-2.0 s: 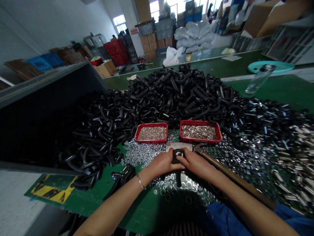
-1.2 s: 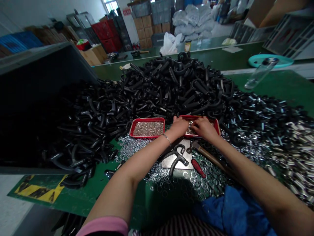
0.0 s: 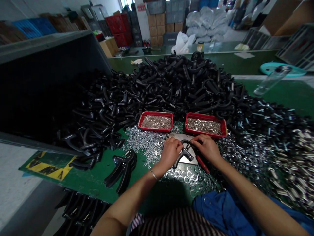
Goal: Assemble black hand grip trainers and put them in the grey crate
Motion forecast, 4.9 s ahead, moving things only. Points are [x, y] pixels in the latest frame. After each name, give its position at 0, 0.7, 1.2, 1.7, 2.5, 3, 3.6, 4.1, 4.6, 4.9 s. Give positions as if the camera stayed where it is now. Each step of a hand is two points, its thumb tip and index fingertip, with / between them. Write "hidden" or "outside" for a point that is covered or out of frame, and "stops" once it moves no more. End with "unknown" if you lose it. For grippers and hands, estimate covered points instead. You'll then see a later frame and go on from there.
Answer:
wooden-handled hammer: [221, 158] [216, 154] [224, 152] [238, 167] [232, 165] stops
red-handled screwdriver: [205, 167] [205, 167] [205, 167] [205, 167] [195, 133] [188, 136] [196, 140] [203, 158] stops
left hand: [183, 145]/[182, 147] [187, 147]/[185, 147] [185, 159]/[188, 147] [183, 147]/[181, 132] [181, 152]/[180, 142] [181, 151]/[179, 142] [181, 154]/[179, 142] [152, 120]/[153, 121] [153, 120]/[154, 120] [155, 120]/[156, 120]
right hand: [192, 140]/[193, 142] [209, 155]/[214, 153] [214, 155]/[210, 147] [217, 160]/[216, 157] [192, 134]/[194, 134] [185, 138]/[188, 137] [196, 142]/[198, 144] [170, 126]/[170, 127] [165, 122]/[165, 122] [166, 121]/[165, 122]

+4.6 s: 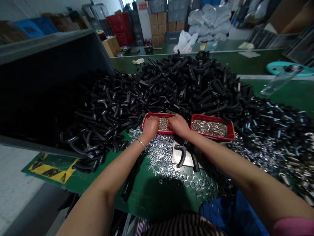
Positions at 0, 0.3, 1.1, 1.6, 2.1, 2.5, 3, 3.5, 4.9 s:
wooden-handled hammer: [242, 171] [242, 171] [242, 171] [242, 171] [242, 171] [241, 167] [229, 166] [223, 159] [220, 146]
left hand: [157, 122]/[158, 122] [159, 122]/[160, 122] [187, 148]/[186, 148] [182, 142]/[183, 140] [159, 124]/[159, 124] [157, 123]/[158, 122] [175, 132]/[176, 132] [183, 136]/[185, 138] [188, 155]/[189, 150]
right hand: [169, 124]/[169, 124] [170, 123]/[169, 124] [212, 152]/[211, 151] [192, 148]/[193, 150] [189, 150]/[187, 150] [233, 165]/[238, 164] [224, 167]/[219, 158] [215, 157]/[209, 153] [205, 144]/[199, 137]

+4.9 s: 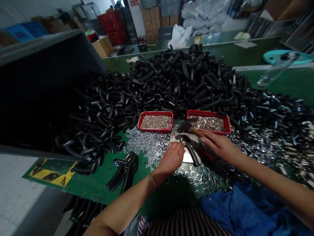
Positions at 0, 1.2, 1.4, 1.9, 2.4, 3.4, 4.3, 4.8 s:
black hand grip trainer: [187, 146] [124, 169] [131, 171] stops
wooden-handled hammer: [211, 140] [239, 167] [253, 173] [256, 177] stops
black grip handle with metal fitting: hidden hidden hidden hidden hidden hidden [181, 158] [188, 161]
left hand: [185, 151]/[186, 146] [133, 178]/[137, 170] [144, 177]/[149, 167] [153, 171]/[157, 166] [191, 143]/[191, 140] [142, 128]/[145, 123] [185, 150]/[184, 144] [194, 153]/[192, 154]
right hand: [201, 140]/[194, 133] [235, 164]/[229, 155] [233, 149]/[226, 144] [212, 122]/[211, 121] [202, 140]/[201, 140] [204, 142]/[202, 139] [197, 149]/[198, 146] [194, 151]/[193, 149]

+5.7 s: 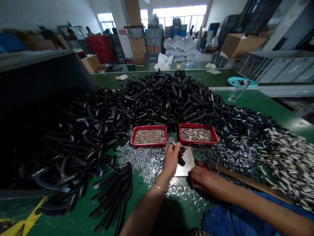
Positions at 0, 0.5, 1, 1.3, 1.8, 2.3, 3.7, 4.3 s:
black grip handle with metal fitting: [180, 157] [181, 158] [178, 155] [175, 154] [179, 157] [180, 159] [185, 156] [181, 165]
small metal spring: hidden hidden hidden hidden hidden [192, 154] [189, 155] [183, 162]
left hand: [179, 142]/[183, 146] [183, 146]/[183, 148] [180, 143]/[182, 145] [177, 142]/[179, 144] [181, 144]/[182, 146] [183, 144]/[185, 147] [186, 147]/[185, 152] [185, 160]/[186, 161]
right hand: [192, 180]/[193, 181] [188, 151]/[187, 153] [187, 158]/[182, 148] [237, 142]/[232, 140] [245, 140]/[245, 139] [199, 158]/[197, 153] [190, 159]/[190, 162] [190, 168]/[192, 178]

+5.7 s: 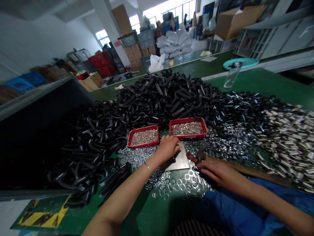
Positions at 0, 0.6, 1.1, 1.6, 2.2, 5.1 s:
wooden-handled hammer: [235, 168] [227, 161] [223, 158] [218, 154] [206, 153] [211, 156]
black grip handle with metal fitting: [173, 156] [170, 156] [170, 156] [173, 156] [173, 156] [181, 157]
left hand: [180, 145]/[179, 143] [180, 126]/[184, 127] [235, 168]/[236, 165] [170, 147]/[170, 149] [170, 148]/[170, 150] [191, 130]/[189, 120]
right hand: [202, 170]/[196, 168] [221, 162]/[218, 157] unknown

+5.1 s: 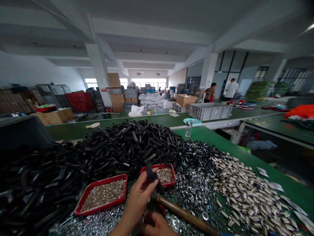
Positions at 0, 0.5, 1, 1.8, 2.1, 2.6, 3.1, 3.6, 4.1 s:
black grip handle with metal fitting: [149, 220] outside outside outside outside [149, 219] [149, 216] stops
curved black grip handle: [152, 180] outside outside outside [140, 227] [142, 226] [147, 208] hidden hidden
left hand: [156, 182]/[155, 170] [121, 223]/[128, 225] [135, 215]/[142, 223] outside/[141, 232] outside/[138, 221] [149, 198]/[145, 198] [151, 174]/[154, 174] stops
right hand: [137, 232]/[135, 223] [141, 214]/[144, 218] [142, 216]/[146, 219] [141, 233]/outside [139, 222]/[140, 219] [161, 173]/[161, 173] [159, 173]/[158, 174] [158, 168]/[160, 169] [159, 171]/[158, 171]

